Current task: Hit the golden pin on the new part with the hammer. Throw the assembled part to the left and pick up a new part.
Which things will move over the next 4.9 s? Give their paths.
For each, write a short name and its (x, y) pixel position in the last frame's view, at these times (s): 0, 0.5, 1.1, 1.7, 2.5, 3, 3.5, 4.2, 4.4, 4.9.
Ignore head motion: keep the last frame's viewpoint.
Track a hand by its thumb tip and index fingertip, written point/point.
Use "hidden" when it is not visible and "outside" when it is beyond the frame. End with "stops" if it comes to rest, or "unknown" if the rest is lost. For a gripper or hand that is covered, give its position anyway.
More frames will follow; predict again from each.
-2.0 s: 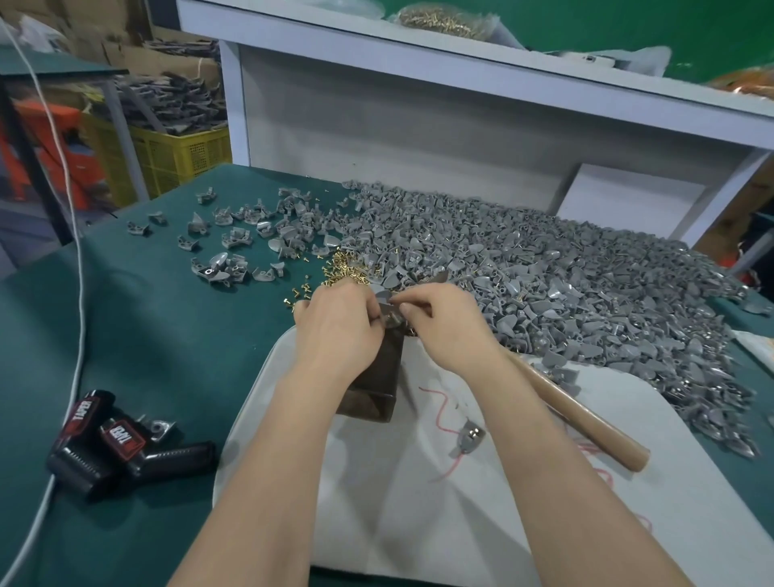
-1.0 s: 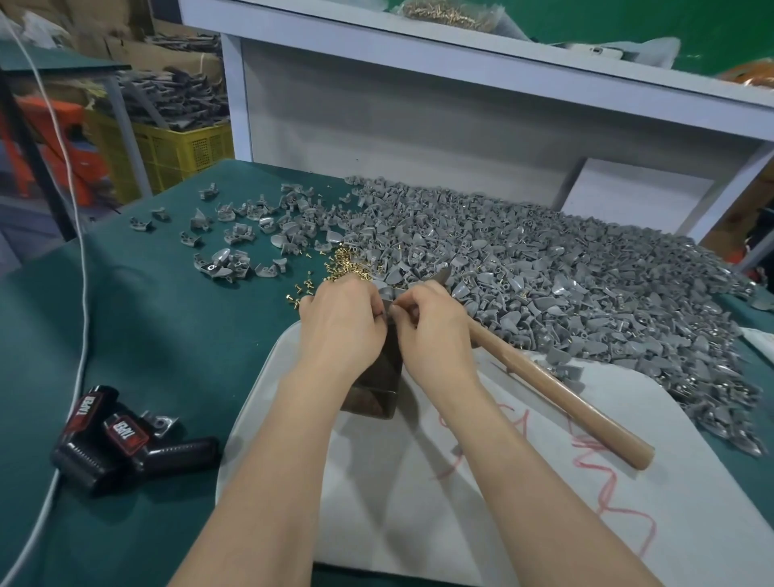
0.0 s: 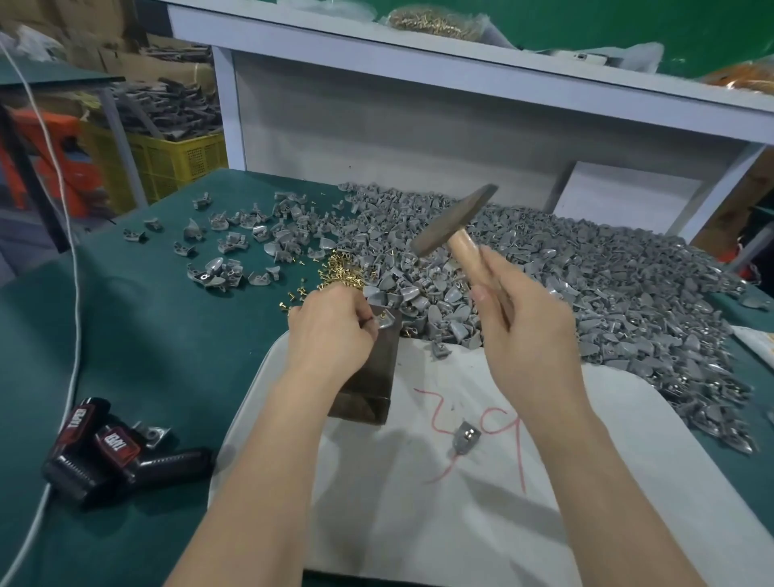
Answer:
hammer with wooden handle: (474, 264) (437, 311) (436, 313) (470, 358) stops
small gray metal part: hidden hidden hidden hidden (293, 244) (250, 242) (264, 235) (378, 318) (379, 320) (372, 323)
golden pin: hidden hidden hidden hidden hidden hidden hidden (385, 308) (385, 309) (373, 327)
left hand: (370, 317)/(374, 321) (367, 318)/(370, 320) (368, 314)/(371, 316) (274, 257)/(272, 236) (298, 253)/(291, 223) (241, 246)/(236, 245) (260, 241)/(257, 238) (367, 311)/(372, 313) (367, 313)/(371, 314) (361, 311)/(366, 312)
right hand: (479, 281)/(482, 240) (444, 313)/(434, 275) (429, 305)/(438, 305) (378, 237)/(398, 188) (297, 242)/(301, 244) (306, 284)/(312, 283) (305, 283)/(305, 282) (387, 303)/(380, 302) (391, 304)/(384, 303) (373, 333)/(370, 326)

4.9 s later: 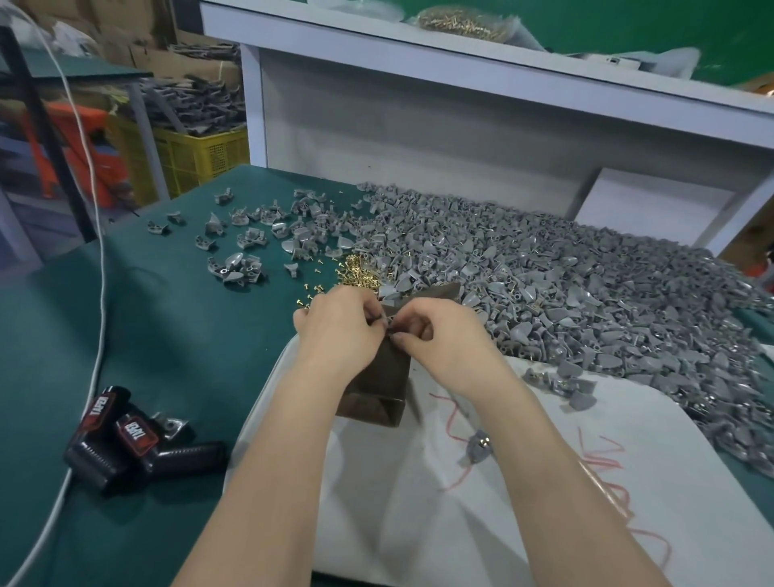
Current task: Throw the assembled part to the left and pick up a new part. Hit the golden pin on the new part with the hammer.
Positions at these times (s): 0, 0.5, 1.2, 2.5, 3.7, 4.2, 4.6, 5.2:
hammer with wooden handle: (435, 294) (435, 294) (435, 294) (435, 294) (458, 319) (452, 278) (458, 305) (452, 334)
golden pin: (391, 329) (396, 322) (403, 312) hidden hidden hidden hidden hidden
left hand: (379, 312)/(384, 313) (368, 309)/(379, 307) (381, 313)/(388, 314) (379, 311)/(382, 321) (378, 311)/(387, 314) (376, 312)/(383, 316) (379, 309)/(385, 313) (324, 255)/(324, 235)
right hand: (390, 335)/(387, 327) (381, 326)/(379, 325) (410, 305)/(398, 303) (399, 307)/(396, 310) (469, 342)/(443, 282) (477, 333)/(459, 266) (458, 322)/(453, 289) (442, 242)/(474, 198)

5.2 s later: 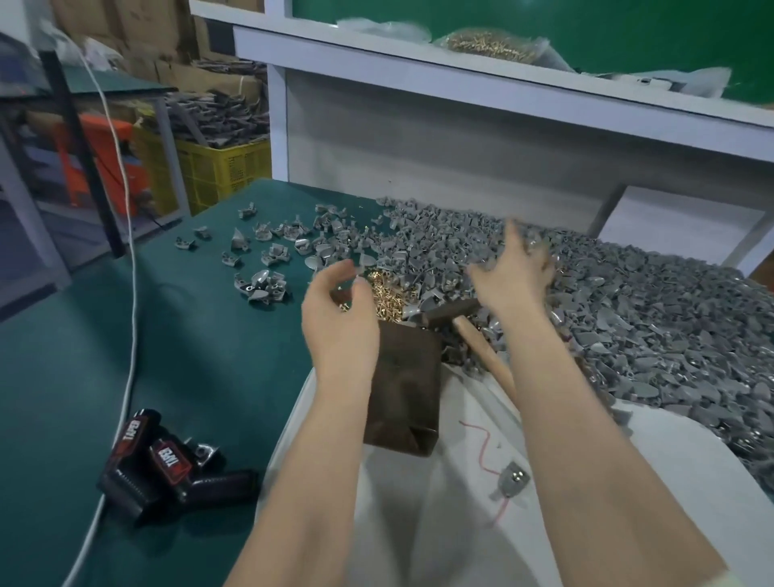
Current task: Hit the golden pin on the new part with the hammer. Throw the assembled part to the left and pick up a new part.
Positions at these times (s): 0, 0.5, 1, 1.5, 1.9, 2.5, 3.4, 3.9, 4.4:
small gray metal part: hidden (325, 270) (410, 284) (346, 272) (359, 273) (369, 273) (434, 305) (416, 337) (414, 334)
golden pin: hidden hidden hidden hidden hidden hidden (437, 309) (418, 333) hidden
left hand: (354, 277)/(354, 257) (295, 300)/(282, 281) (407, 281)/(416, 274) (337, 275)/(335, 268) (355, 273)/(355, 268) (367, 270)/(372, 267) (429, 313)/(438, 317) (410, 336)/(416, 338) (402, 338)/(406, 339)
right hand: (469, 263)/(502, 219) (331, 272)/(333, 279) (411, 289)/(404, 280) (394, 304)/(391, 299) (388, 311)/(390, 298) (380, 309)/(383, 307) (436, 312)/(431, 303) (422, 330)/(419, 330) (421, 328)/(415, 324)

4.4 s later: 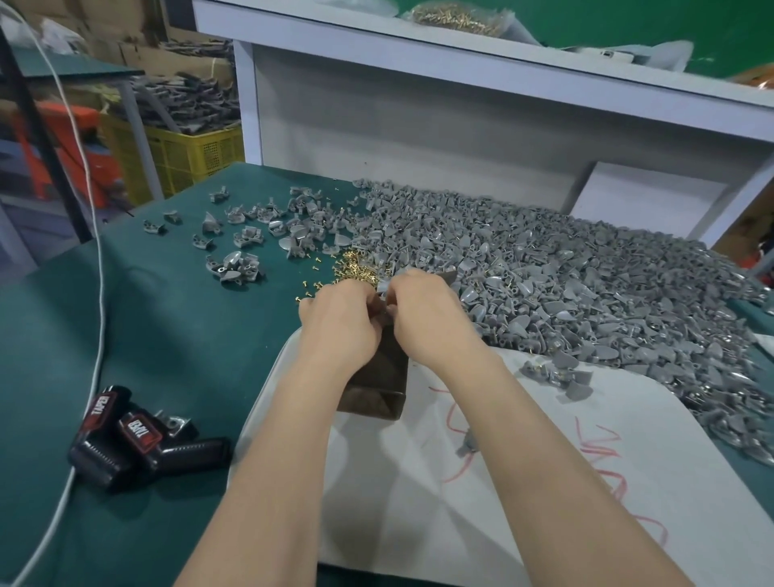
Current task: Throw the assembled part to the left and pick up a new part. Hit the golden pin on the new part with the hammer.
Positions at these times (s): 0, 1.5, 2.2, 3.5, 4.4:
hammer with wooden handle: (447, 278) (473, 269) (467, 294) (449, 318) (449, 318)
left hand: (373, 311)/(378, 312) (383, 310)/(384, 315) (379, 309)/(381, 312) (291, 274)/(282, 259) (284, 274)/(276, 258)
right hand: (392, 301)/(386, 297) (472, 288)/(469, 236) (466, 305)/(464, 283) (344, 266)/(337, 260) (332, 269)/(330, 261)

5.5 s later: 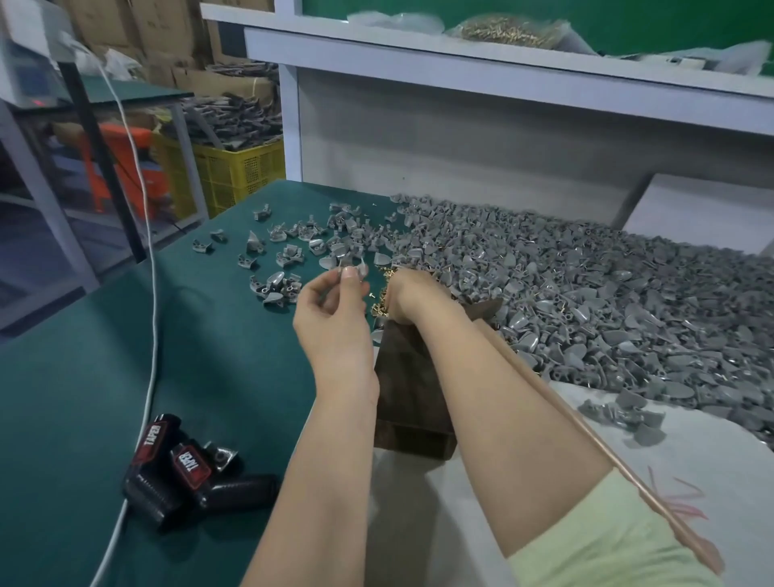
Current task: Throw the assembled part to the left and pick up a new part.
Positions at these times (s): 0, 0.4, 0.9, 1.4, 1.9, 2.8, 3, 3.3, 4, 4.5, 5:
hammer with wooden handle: (532, 376) (532, 376) (532, 376) (532, 376) (532, 376) (532, 376) (532, 376) (532, 376) (532, 376) (532, 376) (500, 347)
small gray metal part: (358, 270) (367, 270) (369, 276) (370, 276) (376, 277) (440, 347) (435, 341) (435, 344) (434, 344) (435, 340) (442, 345)
golden pin: hidden hidden hidden hidden hidden (451, 334) (435, 331) (437, 337) (436, 340) hidden hidden
left hand: (346, 268)/(345, 270) (361, 264)/(361, 274) (364, 271)/(363, 275) (366, 275)/(364, 275) (373, 274)/(372, 277) (423, 338)/(430, 337) (424, 336)/(430, 339) (424, 335)/(431, 339) (422, 333)/(429, 336) (423, 333)/(428, 335) (424, 335)/(429, 341)
right hand: (394, 311)/(395, 300) (397, 309)/(398, 296) (402, 312)/(401, 300) (402, 312)/(402, 309) (390, 281)/(394, 288) (468, 317)/(461, 315) (437, 329)/(433, 330) (437, 335)/(434, 337) (440, 335)/(439, 340) (436, 336)/(436, 342) (491, 323)/(486, 309)

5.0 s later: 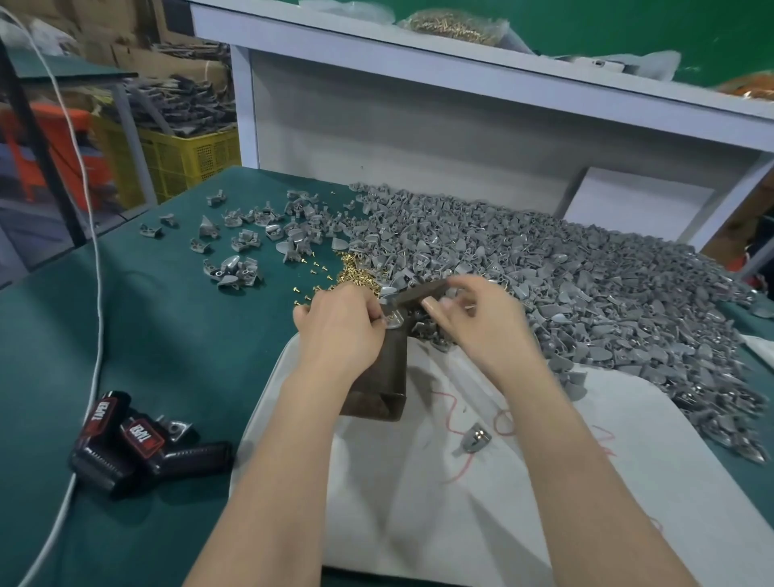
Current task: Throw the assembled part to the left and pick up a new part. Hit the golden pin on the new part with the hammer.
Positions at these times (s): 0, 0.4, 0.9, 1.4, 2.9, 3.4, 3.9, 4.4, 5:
hammer with wooden handle: (438, 310) (471, 314) (480, 273) (462, 318) (449, 346) stops
small gray metal part: hidden hidden hidden hidden (245, 271) (327, 248) (277, 246) (281, 244) (389, 317)
left hand: (376, 310)/(381, 316) (377, 312)/(382, 314) (378, 315)/(381, 319) (375, 316)/(380, 318) (253, 293)/(238, 275) (308, 251)/(300, 225) (257, 254)/(261, 250) (272, 254)/(275, 249) (373, 305)/(382, 304)
right hand: (438, 298)/(434, 285) (471, 332)/(479, 329) (485, 322)/(482, 255) (476, 347)/(454, 293) (250, 281)/(244, 272) (334, 252)/(333, 243) (308, 299)/(308, 293) (293, 284)/(294, 291) (419, 292)/(412, 287)

